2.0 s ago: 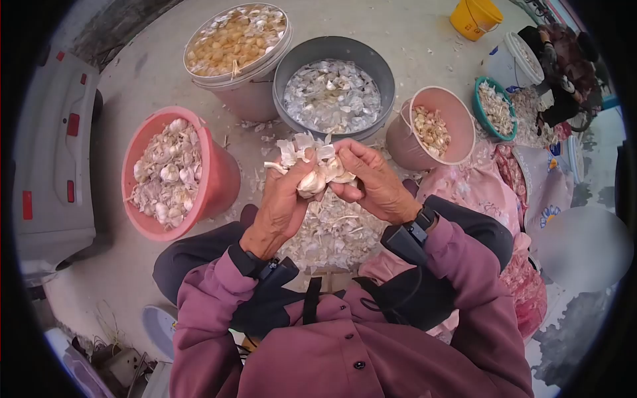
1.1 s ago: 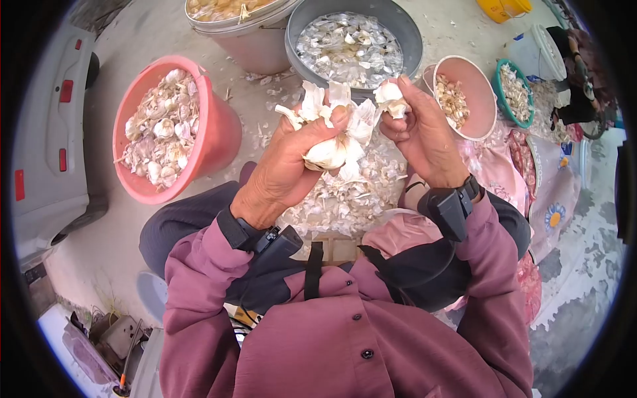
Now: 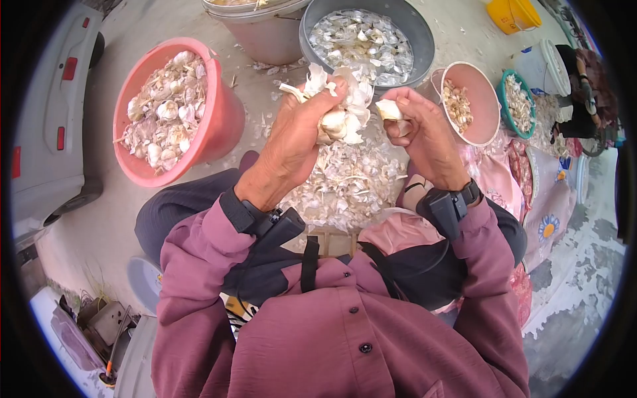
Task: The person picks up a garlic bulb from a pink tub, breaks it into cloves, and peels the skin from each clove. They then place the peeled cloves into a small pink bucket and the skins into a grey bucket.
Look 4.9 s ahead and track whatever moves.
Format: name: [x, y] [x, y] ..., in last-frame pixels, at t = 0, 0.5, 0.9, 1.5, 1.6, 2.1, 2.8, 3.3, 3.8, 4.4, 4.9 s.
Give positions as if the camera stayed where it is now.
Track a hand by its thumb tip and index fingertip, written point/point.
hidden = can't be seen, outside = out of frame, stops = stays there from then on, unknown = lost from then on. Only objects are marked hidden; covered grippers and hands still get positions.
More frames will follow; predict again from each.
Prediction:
garlic bulb with loose papery skin: [338, 111] [334, 103] [343, 119] [348, 105] [350, 103] [344, 116] [337, 104] [344, 102] [341, 111] [316, 96] [339, 107]
handful of garlic cloves: [390, 110] [378, 131] [393, 141] [373, 147] [375, 150] [387, 140] [397, 136] [378, 132] [380, 138] [408, 106] [407, 133]
left hand: [341, 83]/[352, 88] [348, 93]/[349, 90] [342, 89]/[352, 90] [351, 92]/[354, 96] [370, 101]/[367, 102] [344, 103]/[349, 93] [336, 94]/[332, 81] [358, 99]/[355, 95] [342, 97]/[344, 101] [309, 83]/[315, 96] [341, 105]/[341, 101]
right hand: [398, 100]/[388, 110] [341, 134]/[354, 119] [386, 113]/[367, 122] [357, 121]/[350, 128] [363, 121]/[352, 132] [367, 135]/[356, 139] [388, 104]/[377, 113] [359, 124]/[358, 142] [356, 136]/[354, 147] [412, 101]/[396, 98] [391, 120]/[380, 123]

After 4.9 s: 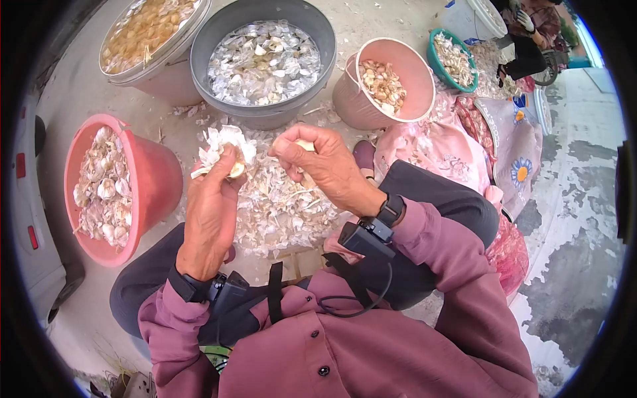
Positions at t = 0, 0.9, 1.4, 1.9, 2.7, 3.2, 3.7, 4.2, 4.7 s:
garlic bulb with loose papery skin: [227, 153] [215, 158] [241, 173] hidden hidden hidden hidden hidden hidden
handful of garlic cloves: [305, 154] [261, 181] [288, 149] [274, 171] [276, 175] hidden hidden hidden hidden
left hand: [227, 151]/[229, 145] [231, 156]/[234, 156] [255, 196]/[241, 169] [273, 201]/[270, 185] [211, 162]/[194, 142] [217, 169]/[207, 147] [178, 156]/[172, 137] [32, 208]/[33, 189] [102, 185]/[103, 168]
right hand: [279, 149]/[274, 153] [247, 156]/[239, 173] [303, 109]/[266, 121] [290, 127]/[253, 148] [281, 134]/[256, 158] [336, 23]/[313, 40] [294, 101]/[284, 112] [254, 137]/[253, 147] [241, 129]/[242, 139]

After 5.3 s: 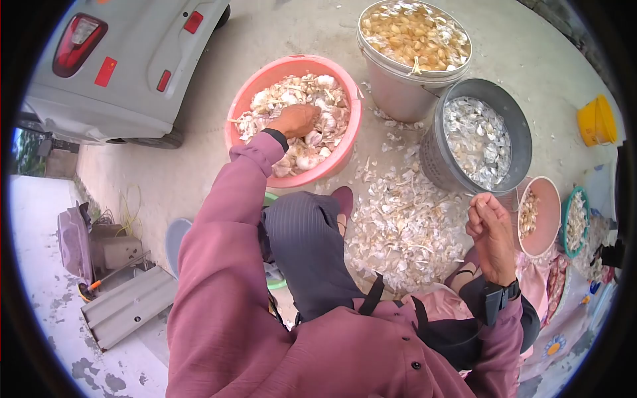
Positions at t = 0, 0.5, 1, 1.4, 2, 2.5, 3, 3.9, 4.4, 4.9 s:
garlic bulb with long stem: hidden [282, 128] [424, 240] [434, 231] [439, 243] [449, 243] stops
left hand: [309, 122]/[314, 117] [286, 103]/[297, 102] [434, 218]/[434, 234] [442, 244]/[436, 227] [430, 256]/[437, 241] [454, 260]/[452, 238] [460, 258]/[460, 239] [454, 249]/[465, 230] stops
right hand: [482, 200]/[476, 204] [467, 228]/[458, 232] [429, 250]/[438, 237] [443, 238]/[436, 244] [445, 247]/[448, 242] [458, 239]/[460, 239] [464, 240]/[466, 234] [465, 240]/[462, 243] [463, 242]/[464, 241] [458, 242]/[462, 239]

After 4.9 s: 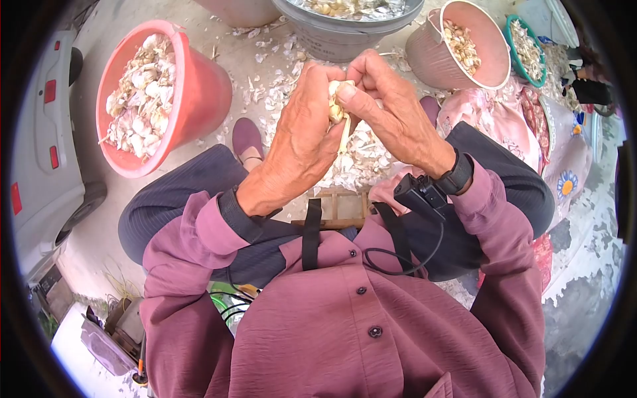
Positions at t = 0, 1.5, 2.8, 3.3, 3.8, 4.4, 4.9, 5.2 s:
garlic bulb with long stem: [339, 100] [327, 90] [323, 93] [336, 94] [334, 93] [327, 97] [312, 98] [319, 107]
handful of pale yellow garlic cloves: [379, 103] [377, 107] [459, 66] [375, 118] [376, 92] [377, 93] [370, 81] [373, 88]
left hand: [353, 112]/[344, 79] [349, 105]/[336, 72] [347, 100]/[330, 88] [356, 105]/[339, 85] [341, 85]/[333, 78] [323, 80]/[332, 79] [327, 89]/[324, 74] [350, 102]/[341, 89]
right hand: [342, 92]/[355, 87] [366, 87]/[352, 86] [453, 32]/[433, 29] [352, 88]/[348, 105] [345, 98]/[350, 92] [357, 97]/[350, 83] [362, 77]/[354, 78] [364, 83]/[356, 84]

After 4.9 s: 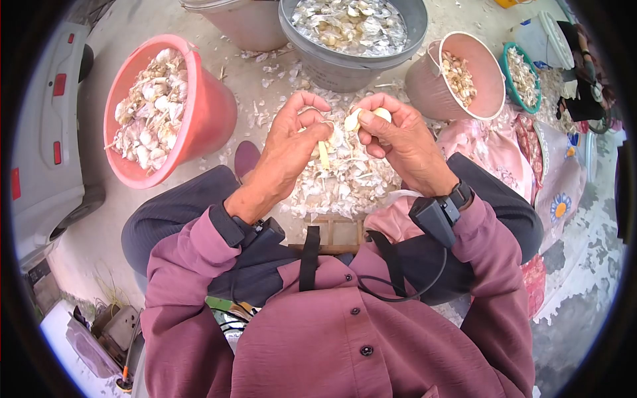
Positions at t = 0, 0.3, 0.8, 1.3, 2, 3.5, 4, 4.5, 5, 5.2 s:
garlic bulb with long stem: [317, 131] [324, 140] [318, 145] [330, 139] [322, 126] [355, 95] [383, 51] [344, 51] [337, 68] [352, 96]
handful of pale yellow garlic cloves: [371, 118] [373, 125] [369, 134] [375, 136] [388, 16] hidden hidden hidden hidden hidden
left hand: [332, 123]/[329, 109] [352, 137]/[344, 125] [337, 133]/[339, 125] [345, 126]/[342, 125] [329, 124]/[327, 113] [336, 91]/[331, 92] [358, 49]/[342, 42] [311, 15]/[365, 42] [319, 34]/[363, 51] [340, 63]/[371, 84]
right hand: [364, 115]/[356, 115] [365, 120]/[358, 120] [369, 121]/[350, 121] [371, 117]/[364, 119] [460, 5]/[403, 8] [348, 89]/[347, 86] [381, 44]/[366, 42] [389, 27]/[376, 36] [369, 102]/[380, 86] [390, 81]/[385, 76]

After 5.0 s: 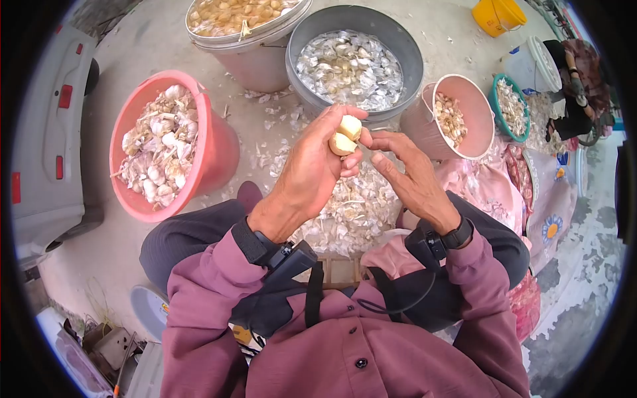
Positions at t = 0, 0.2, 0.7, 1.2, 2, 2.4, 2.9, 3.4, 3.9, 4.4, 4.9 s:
garlic bulb with long stem: [345, 135] [356, 158] [374, 174] [419, 188] [423, 208] [421, 201] [432, 239] hidden [408, 224] hidden hidden
left hand: [331, 103]/[368, 118] [348, 127]/[373, 145] [360, 146]/[372, 166] [442, 170]/[423, 172] [424, 191]/[415, 183] [425, 189]/[421, 175] [381, 310]/[377, 296] [302, 342]/[302, 331] [113, 206]/[110, 194] [140, 128]/[137, 122] [160, 151]/[153, 131]
right hand: [371, 163]/[380, 145] [390, 144]/[385, 137] [380, 174]/[378, 161] [424, 174]/[399, 192] [418, 193]/[406, 197] [413, 192]/[401, 192] [441, 222]/[428, 215] unknown

